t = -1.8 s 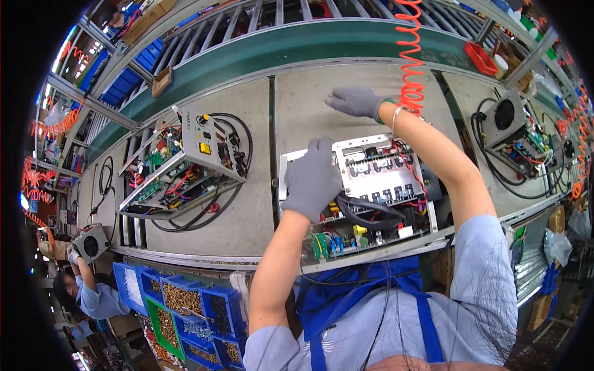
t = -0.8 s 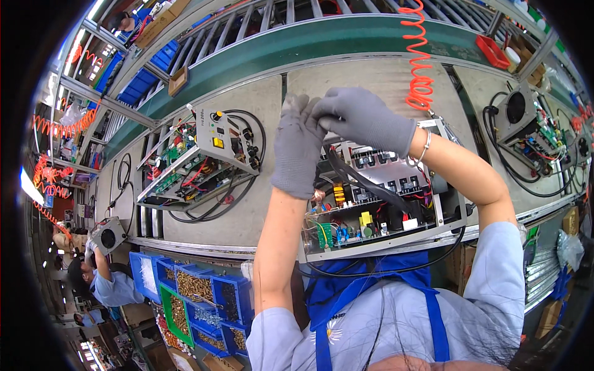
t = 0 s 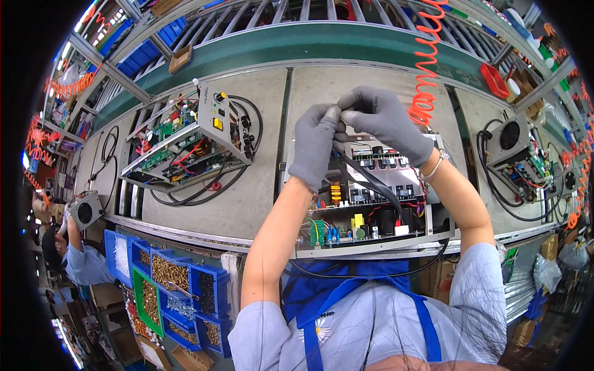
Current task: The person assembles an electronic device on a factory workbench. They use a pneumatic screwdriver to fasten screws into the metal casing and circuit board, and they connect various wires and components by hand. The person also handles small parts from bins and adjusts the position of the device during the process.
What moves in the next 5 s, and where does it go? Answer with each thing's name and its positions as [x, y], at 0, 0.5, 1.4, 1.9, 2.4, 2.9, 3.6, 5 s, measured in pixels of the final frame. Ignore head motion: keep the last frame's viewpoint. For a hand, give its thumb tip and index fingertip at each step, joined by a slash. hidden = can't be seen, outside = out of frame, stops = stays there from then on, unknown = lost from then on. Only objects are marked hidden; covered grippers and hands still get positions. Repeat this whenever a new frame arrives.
pneumatic screwdriver with orange coiled hose: [442, 150] [442, 150] [442, 150] [442, 150] [455, 149] [483, 93] [426, 78] [363, 49]
small metal screw: [340, 111] [344, 132] [346, 126] [339, 135] [348, 134] [348, 133] [346, 134] [346, 139]
left hand: [335, 106]/[340, 112] [331, 159]/[338, 133] [345, 142]/[343, 134] [338, 139]/[335, 135] [345, 136]/[340, 131] [345, 137]/[341, 130] [345, 138]/[342, 131] [327, 161]/[334, 134]
right hand: [348, 115]/[342, 106] [350, 131]/[349, 125] [347, 135]/[349, 126] [446, 119]/[446, 108] [451, 155]/[457, 150] [457, 75]/[444, 47] [388, 78]/[393, 46] [331, 57]/[332, 39]

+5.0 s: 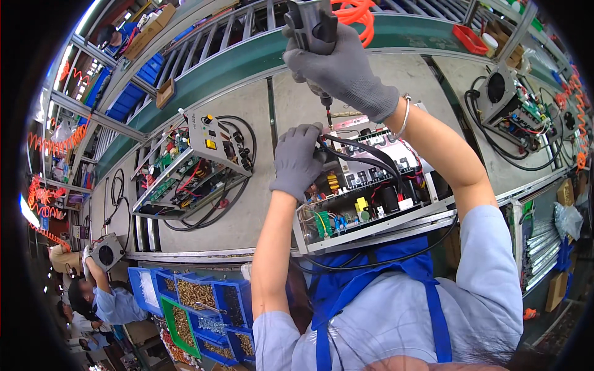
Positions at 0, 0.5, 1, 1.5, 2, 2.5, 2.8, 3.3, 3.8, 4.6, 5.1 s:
open metal device chassis with circuit boards: [364, 181] [363, 179] [363, 182] [363, 181] [361, 182] [362, 182] [361, 183] [369, 179] [372, 172] [366, 181] [367, 183]
pneumatic screwdriver with orange coiled hose: [314, 42] [284, 42] [272, 48] [297, 40] [292, 42] [306, 43] [305, 48] [385, 36] [454, 138] hidden hidden
left hand: [320, 155]/[320, 128] [317, 152]/[320, 131] [319, 151]/[320, 131] [318, 152]/[320, 129] [317, 152]/[320, 129] [318, 151]/[320, 128] [318, 153]/[320, 129] [319, 155]/[318, 128] [279, 136]/[291, 138] [288, 215]/[292, 213] [290, 189]/[302, 195]
right hand: [288, 57]/[287, 41] [261, 62]/[269, 44] [255, 73]/[258, 51] [269, 46]/[271, 28] [265, 65]/[270, 50] [275, 61]/[278, 45] [278, 65]/[284, 53] [345, 40]/[340, 23] [454, 148]/[460, 143] [422, 91]/[410, 107] [414, 93]/[422, 110]

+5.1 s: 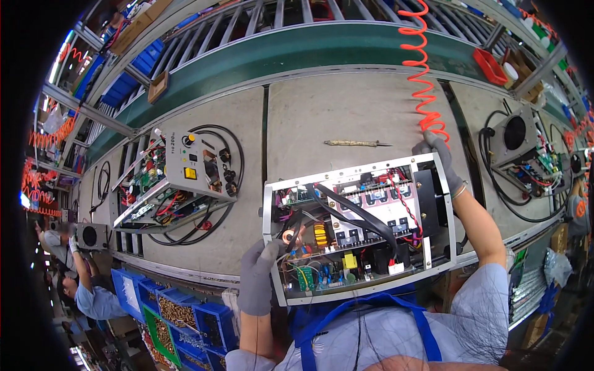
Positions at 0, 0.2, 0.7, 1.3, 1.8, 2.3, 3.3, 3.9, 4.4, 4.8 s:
open metal device chassis with circuit boards: [358, 229] [351, 213] [351, 234] [365, 178] [336, 245] [337, 237] [345, 196] stops
pneumatic screwdriver with orange coiled hose: hidden hidden hidden hidden hidden hidden hidden hidden [478, 230] [486, 263]
left hand: [273, 240]/[286, 242] [253, 227]/[268, 234] [251, 262]/[256, 246] [253, 279]/[233, 271] [284, 280]/[271, 259] [184, 349]/[179, 354] [260, 257]/[253, 236] [348, 196]/[326, 196] [265, 275]/[268, 269] [215, 339]/[210, 332]
right hand: [427, 129]/[432, 151] [446, 118]/[444, 146] [496, 192]/[470, 200] [384, 135]/[382, 125] [369, 214]/[350, 217] [392, 230]/[357, 208] [452, 207]/[444, 186] [445, 196]/[449, 187] [422, 204]/[426, 174] [409, 256]/[415, 235]

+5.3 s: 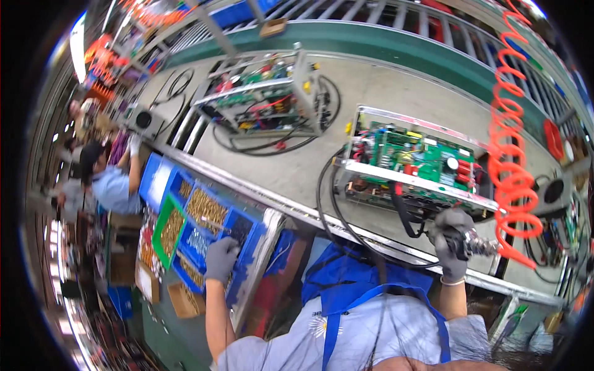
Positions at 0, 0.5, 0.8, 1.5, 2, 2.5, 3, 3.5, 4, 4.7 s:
open metal device chassis with circuit boards: [416, 167] [416, 167] [416, 167] [416, 167] [426, 165] [423, 167] [425, 170] [425, 170] [425, 170] [401, 164]
pneumatic screwdriver with orange coiled hose: [457, 241] [455, 246] [503, 293] [497, 316] [511, 332] [510, 328] [518, 304] [517, 299] [491, 246] [474, 197]
small black screw: hidden hidden [393, 231] [408, 239] [497, 243] [504, 233] [467, 196] [463, 173] [369, 189] [351, 167]
left hand: [236, 249]/[236, 245] [277, 236]/[279, 228] [385, 233]/[388, 231] [405, 226]/[408, 236] [466, 242]/[472, 215] [479, 215]/[491, 194] [430, 179]/[423, 161] [417, 175]/[415, 171] [365, 182]/[371, 190] [364, 176]/[355, 159]
right hand: [437, 230]/[446, 221] [433, 239]/[439, 229] [494, 306]/[507, 290] [478, 339]/[496, 322] [509, 355]/[516, 352] [504, 358]/[521, 352] [516, 336]/[534, 330] [510, 348]/[537, 337] [485, 268]/[516, 222] [442, 204]/[450, 124]

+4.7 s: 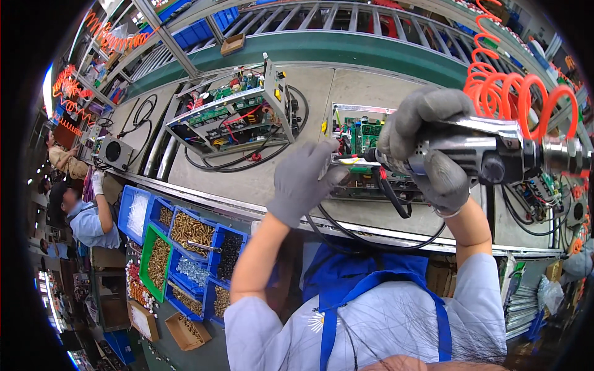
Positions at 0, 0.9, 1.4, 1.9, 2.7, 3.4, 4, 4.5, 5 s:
open metal device chassis with circuit boards: [376, 153] [384, 157] [380, 159] [381, 158] [389, 156] stops
pneumatic screwdriver with orange coiled hose: [455, 150] [373, 76] [362, 61] [340, 48] [344, 57] [482, 209] [477, 220] [469, 226] [459, 240]
left hand: [345, 168]/[334, 154] [354, 166]/[336, 156] [352, 165]/[335, 157] [345, 151]/[337, 149] [349, 152]/[343, 151] [220, 268]/[217, 259] [230, 262]/[231, 259] [232, 237]/[239, 231] [361, 204]/[372, 213]
right hand: [430, 161]/[421, 97] [350, 70]/[337, 31] [342, 53]/[325, 28] [315, 45]/[301, 29] [323, 44]/[302, 28] [507, 224]/[508, 207] [497, 248]/[524, 225] [496, 238]/[506, 216] [484, 247]/[500, 210]

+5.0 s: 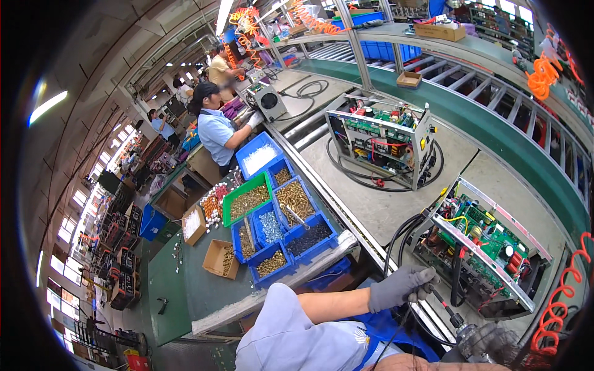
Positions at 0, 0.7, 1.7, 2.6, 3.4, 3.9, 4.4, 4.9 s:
open metal device chassis with circuit boards: [481, 249] [481, 249] [478, 249] [486, 253] [490, 254] [491, 254] stops
pneumatic screwdriver with orange coiled hose: [478, 343] [491, 364] hidden hidden hidden hidden hidden hidden
small black screw: [429, 287] hidden [556, 315] [540, 306] [539, 303] [538, 303] [550, 306] [547, 305]
left hand: [432, 270]/[434, 285] [456, 283]/[455, 295] [511, 303]/[549, 265] [514, 308]/[519, 295] [517, 308]/[516, 298] [513, 307]/[515, 298] [504, 305]/[516, 286] [504, 300]/[514, 287]
right hand: [489, 364]/[524, 338] [497, 370]/[508, 367] unknown

